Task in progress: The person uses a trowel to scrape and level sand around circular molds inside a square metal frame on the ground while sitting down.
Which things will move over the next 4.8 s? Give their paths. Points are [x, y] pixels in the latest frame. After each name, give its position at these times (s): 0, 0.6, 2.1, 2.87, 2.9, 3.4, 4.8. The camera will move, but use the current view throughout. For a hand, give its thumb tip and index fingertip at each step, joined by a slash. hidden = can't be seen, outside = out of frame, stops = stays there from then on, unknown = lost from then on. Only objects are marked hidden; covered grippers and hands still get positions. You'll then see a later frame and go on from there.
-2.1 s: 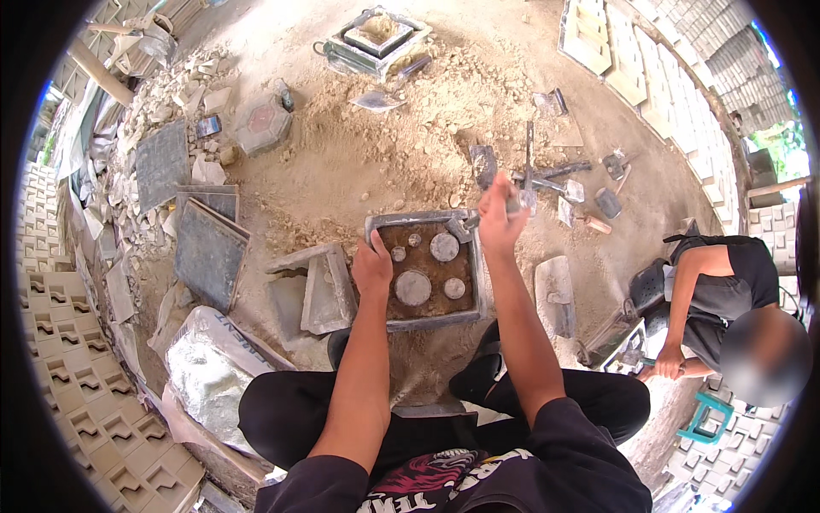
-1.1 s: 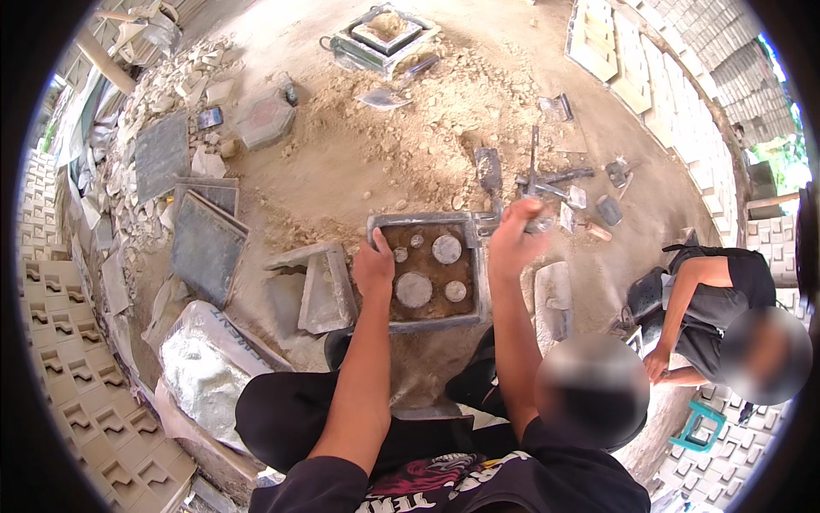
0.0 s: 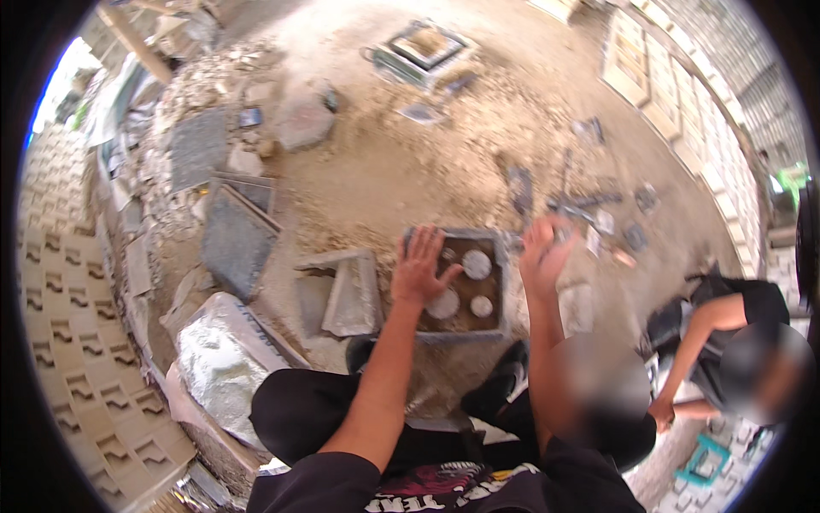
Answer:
metal tamping tool with flat head: [536, 239] [542, 235] [539, 268] [543, 289] [540, 286] [535, 276] [546, 270]
right hand: [550, 221]/[550, 221] [558, 215]/[556, 214] [546, 254]/[535, 260] [543, 273]/[530, 283] [538, 273]/[526, 283] [536, 264]/[531, 263] [564, 249]/[557, 255]

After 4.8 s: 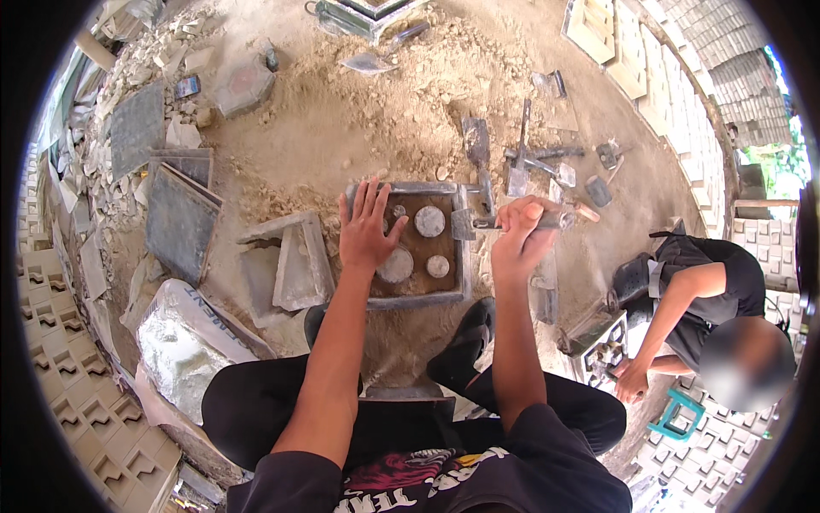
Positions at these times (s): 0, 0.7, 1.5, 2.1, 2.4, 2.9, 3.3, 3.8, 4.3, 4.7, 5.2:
metal tamping tool with flat head: [507, 223] [497, 239] [498, 207] [495, 189] [507, 223] [502, 254] [510, 287] [491, 284] [497, 295] [507, 306] [504, 278]
right hand: [527, 200]/[519, 207] [521, 230]/[518, 230] [525, 171]/[515, 211] [488, 156]/[487, 200] [510, 196]/[500, 233] [523, 247]/[512, 284] [533, 268]/[517, 306] [498, 265]/[495, 301] [515, 275]/[506, 314] [524, 284]/[511, 317] [535, 271]/[518, 300]

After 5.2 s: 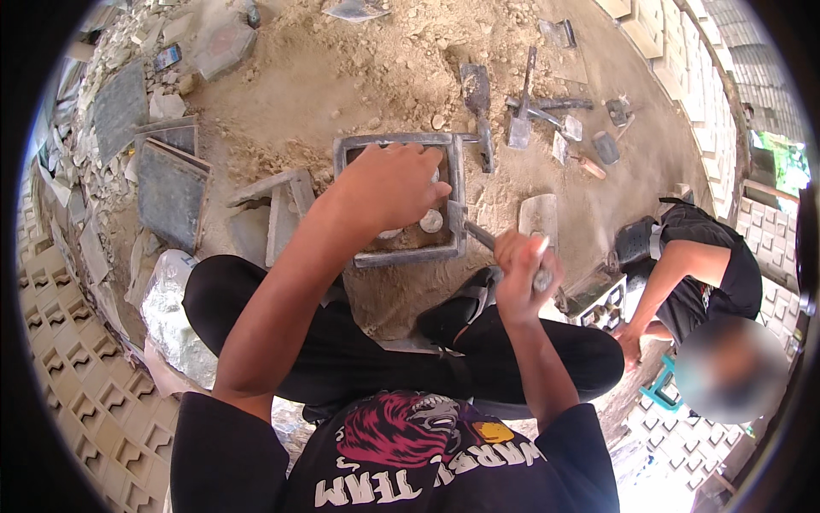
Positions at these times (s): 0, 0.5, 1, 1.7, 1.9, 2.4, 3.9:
metal tamping tool with flat head: [497, 246] [485, 239] [487, 224] [497, 228] [497, 236] [486, 257] [484, 252]
left hand: [442, 189]/[426, 162] [442, 193]/[430, 167] [424, 176]/[418, 149] [423, 186]/[409, 155] [431, 194]/[418, 161] [444, 194]/[427, 165] [442, 201]/[429, 171]
right hand: [530, 243]/[511, 269] [506, 239]/[492, 266] [509, 211]/[498, 240] [515, 196]/[500, 230] [534, 215]/[508, 246] [513, 238]/[497, 272] [508, 234]/[493, 263]

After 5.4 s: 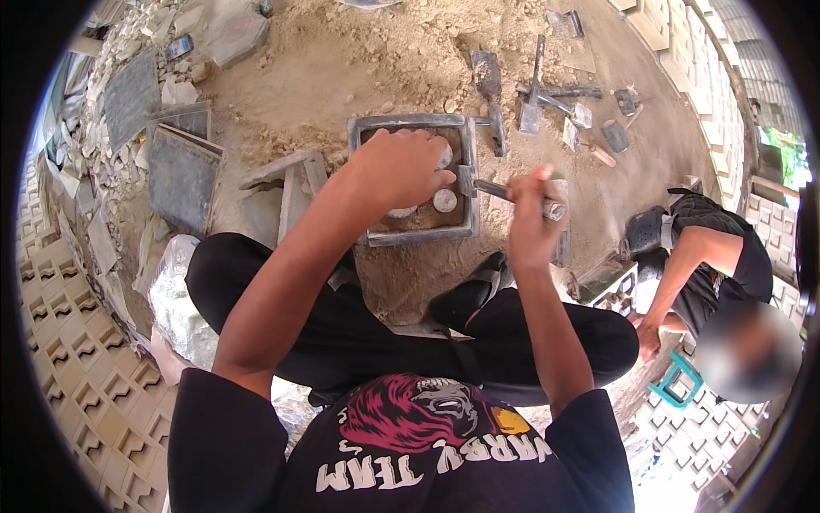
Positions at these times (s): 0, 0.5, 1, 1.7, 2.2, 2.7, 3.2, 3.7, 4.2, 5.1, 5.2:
metal tamping tool with flat head: [507, 194] [513, 190] [505, 208] [515, 238] [512, 238] [506, 234] [499, 239] [499, 242] [508, 239] [501, 197] [501, 189]
left hand: [448, 177]/[436, 147] [447, 181]/[434, 153] [449, 190]/[437, 161] [422, 143]/[440, 122] [433, 148]/[435, 126] [449, 156]/[436, 127] [450, 161]/[434, 133] [449, 161]/[431, 134] [449, 163]/[434, 134] [445, 161]/[427, 132] [445, 155]/[426, 128]
right hand: [533, 173]/[514, 198] [552, 166]/[526, 190] [527, 188]/[509, 212] [551, 228]/[522, 252] [548, 220]/[519, 249] [535, 218]/[514, 249] [525, 220]/[510, 255] [512, 215]/[504, 252] [529, 222]/[511, 252] [531, 172]/[509, 208] [539, 160]/[517, 199]

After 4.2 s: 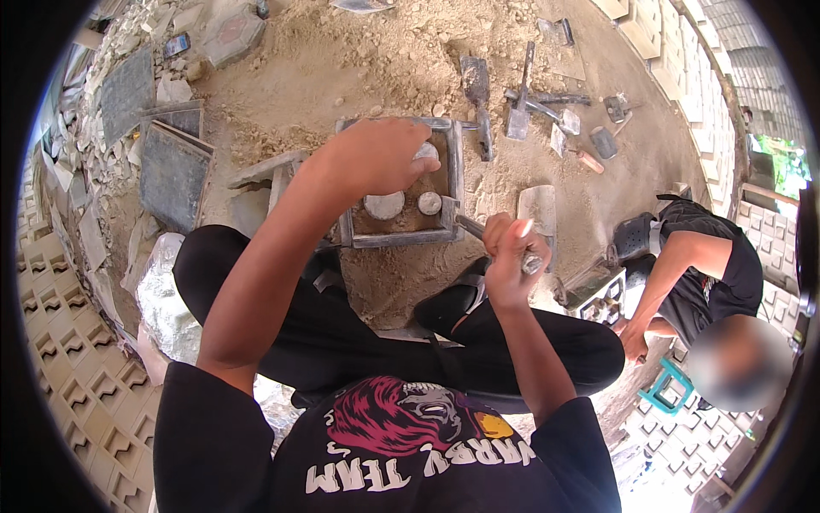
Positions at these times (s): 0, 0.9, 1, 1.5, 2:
metal tamping tool with flat head: [489, 237] [483, 197] [483, 188] [481, 160] [494, 136]
left hand: [431, 163]/[417, 135] [427, 161]/[410, 133] [427, 154]/[409, 129] [440, 75]/[419, 56] [434, 76]/[413, 57]
right hand: [510, 220]/[493, 251] [513, 171]/[491, 208] [521, 159]/[500, 199] [520, 118]/[502, 160] [527, 95]/[504, 124]

